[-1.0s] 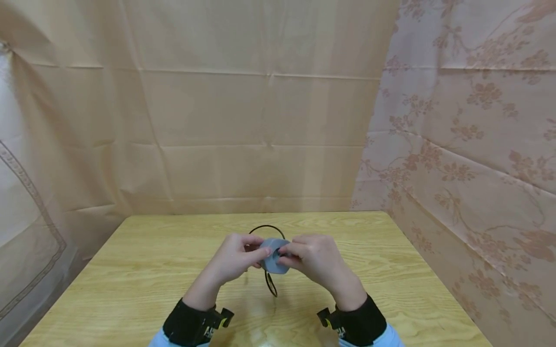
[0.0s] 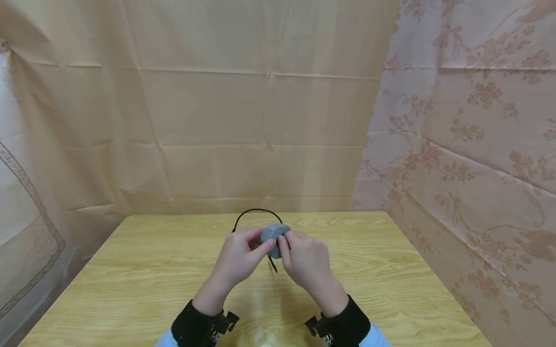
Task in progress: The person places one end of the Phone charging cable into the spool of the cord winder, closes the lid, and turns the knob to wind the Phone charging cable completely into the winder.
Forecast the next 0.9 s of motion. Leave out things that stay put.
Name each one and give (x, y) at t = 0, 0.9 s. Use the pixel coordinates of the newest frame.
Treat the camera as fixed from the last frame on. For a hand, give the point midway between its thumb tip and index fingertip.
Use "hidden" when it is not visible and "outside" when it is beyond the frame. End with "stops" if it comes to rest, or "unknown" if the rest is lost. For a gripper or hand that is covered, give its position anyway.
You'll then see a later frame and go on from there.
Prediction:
black phone charging cable: (271, 262) (271, 205)
right hand: (285, 246) (283, 234)

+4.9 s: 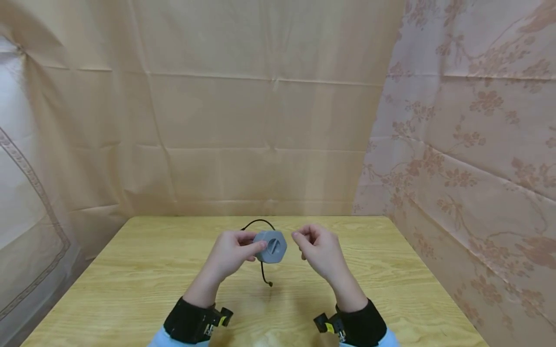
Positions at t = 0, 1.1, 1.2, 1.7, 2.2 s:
right hand: (294, 236) (278, 255) stops

